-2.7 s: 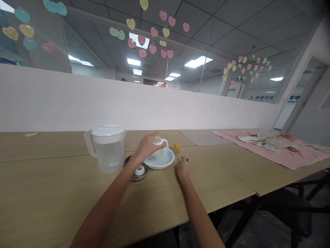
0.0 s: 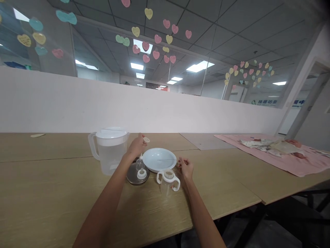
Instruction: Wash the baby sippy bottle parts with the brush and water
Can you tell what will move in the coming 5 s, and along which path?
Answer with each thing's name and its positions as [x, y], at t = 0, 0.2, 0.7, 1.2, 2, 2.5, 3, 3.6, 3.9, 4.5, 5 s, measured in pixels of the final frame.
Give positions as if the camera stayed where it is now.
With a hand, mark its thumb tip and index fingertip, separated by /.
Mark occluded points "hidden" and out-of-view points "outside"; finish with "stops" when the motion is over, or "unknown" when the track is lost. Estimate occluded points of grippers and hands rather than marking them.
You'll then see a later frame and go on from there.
clear straw with disc and weighted ball: [144, 145] [149, 146] [158, 153] stops
left hand: [146, 145]/[145, 139] [150, 143]/[150, 142] [160, 150]/[161, 151] [160, 151]/[161, 151] [164, 154]/[166, 153] [165, 155]/[166, 154] [164, 154]/[166, 154] stops

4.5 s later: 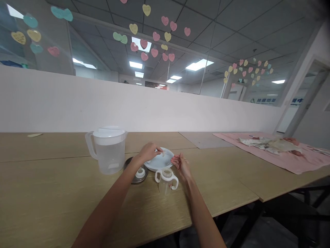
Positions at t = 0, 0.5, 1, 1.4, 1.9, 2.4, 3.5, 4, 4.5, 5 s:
clear straw with disc and weighted ball: [158, 153] [158, 153] [164, 154] [165, 156] [163, 154] [170, 160] [158, 146] [156, 159] [157, 151] [168, 153]
left hand: [160, 153]/[163, 153] [160, 152]/[162, 152] [166, 154]/[168, 152] [166, 157]/[170, 157] [163, 153]/[168, 154] [171, 157]/[175, 159] [162, 146]/[162, 145] [155, 163]/[158, 164] [159, 150]/[161, 149] [169, 152]/[172, 149]
right hand: [180, 152]/[175, 157] [188, 152]/[178, 155] [179, 154]/[177, 164] [179, 154]/[177, 164] [179, 154]/[178, 162] [175, 155]/[174, 164] [184, 157]/[182, 165] [184, 158]/[180, 166] [179, 157]/[177, 166] [181, 157]/[177, 165]

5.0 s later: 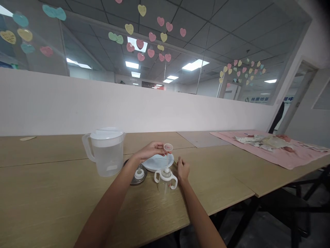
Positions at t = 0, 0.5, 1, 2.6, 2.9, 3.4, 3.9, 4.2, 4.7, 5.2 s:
clear sippy bottle with white handles: [165, 182] [165, 182] [165, 182] [165, 182] [160, 183] [156, 183] [155, 183] [156, 184] [158, 182] [159, 184]
thin wire straw brush: [166, 161] [165, 162] [164, 162] hidden hidden hidden hidden hidden [153, 161] [153, 161]
clear straw with disc and weighted ball: [168, 154] [167, 171] [162, 176] [162, 176] [162, 176] hidden hidden hidden hidden hidden
white screw collar with nipple: [139, 174] [139, 174] [139, 173] [176, 156] [182, 157] [165, 171] [160, 171] stops
left hand: [168, 153]/[171, 149] [165, 167]/[168, 167] [142, 169]/[142, 167] [172, 161]/[172, 164] [164, 177]/[169, 168] [155, 184]/[162, 174] [156, 184]/[162, 173] [158, 186]/[162, 173] [161, 184]/[160, 170] [162, 185]/[163, 173]
right hand: [180, 157]/[176, 165] [176, 157]/[173, 165] [178, 157]/[175, 165] [174, 159]/[179, 153] [179, 158]/[181, 158] [165, 177]/[166, 164] [160, 175]/[159, 169] [161, 175]/[159, 174] [157, 175]/[157, 169] [156, 178]/[154, 171]

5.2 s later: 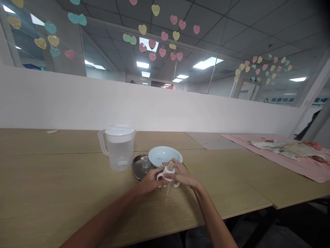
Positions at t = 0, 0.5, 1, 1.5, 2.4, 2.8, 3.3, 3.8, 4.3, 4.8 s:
clear dome bottle cap: [145, 163] [145, 163] [145, 163] [145, 163] [145, 163] [145, 163] [145, 166] [142, 165] [168, 164] [167, 165]
left hand: [170, 183]/[172, 171] [168, 183]/[170, 169] [167, 184]/[170, 173] [168, 182]/[166, 172] [163, 177]/[164, 173] [163, 178]/[164, 168] [148, 166]/[148, 156] [145, 166]/[143, 157] [169, 170]/[171, 158] [167, 172]/[166, 159]
right hand: [165, 176]/[162, 168] [170, 178]/[162, 166] [172, 179]/[165, 173] [162, 162]/[169, 168] [160, 168]/[165, 165] [163, 170]/[165, 167] [164, 171]/[168, 162] [164, 172]/[168, 162] [165, 172]/[176, 158] [164, 172]/[171, 159]

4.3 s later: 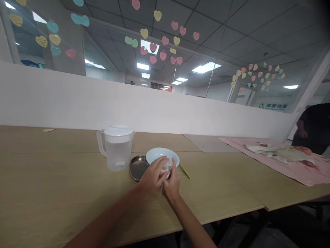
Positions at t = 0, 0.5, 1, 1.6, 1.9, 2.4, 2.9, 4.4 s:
clear dome bottle cap: [166, 165] [164, 166] [164, 166] [165, 165] [164, 165] [165, 164] [171, 149] hidden
left hand: [166, 171]/[168, 159] [164, 172]/[164, 160] [164, 173]/[163, 161] [161, 177]/[154, 156] [164, 183]/[160, 163] [164, 184]/[159, 162] [165, 185]/[158, 162] [163, 183]/[162, 167]
right hand: [163, 172]/[173, 159] [161, 172]/[169, 160] [161, 172]/[168, 160] [172, 171]/[179, 159] [166, 174]/[172, 162] [164, 169]/[168, 160] [171, 155]/[174, 145] [163, 172]/[161, 163]

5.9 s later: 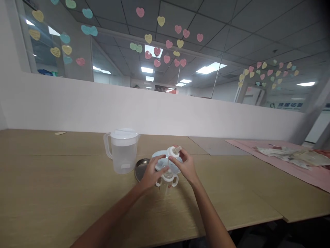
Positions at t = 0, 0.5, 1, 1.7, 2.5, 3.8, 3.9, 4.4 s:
clear straw with disc and weighted ball: [167, 173] [167, 147] [163, 159] hidden hidden [163, 163] stops
white screw collar with nipple: [174, 152] [185, 148] [178, 155] [176, 157] [176, 162] [170, 167] stops
translucent pitcher with white lid: [124, 151] [124, 151] [124, 151] [124, 151] [124, 151] [130, 144] [130, 144] [142, 137]
left hand: [168, 167]/[165, 156] [167, 147]/[168, 150] [162, 159]/[161, 158] [176, 153]/[180, 152] [159, 161]/[161, 153] unknown
right hand: [170, 157]/[172, 147] [181, 149]/[185, 145] [174, 157]/[180, 152] [174, 160]/[177, 151] [175, 164]/[176, 158] [191, 163]/[189, 163] [191, 163]/[189, 163] [189, 162]/[186, 165]

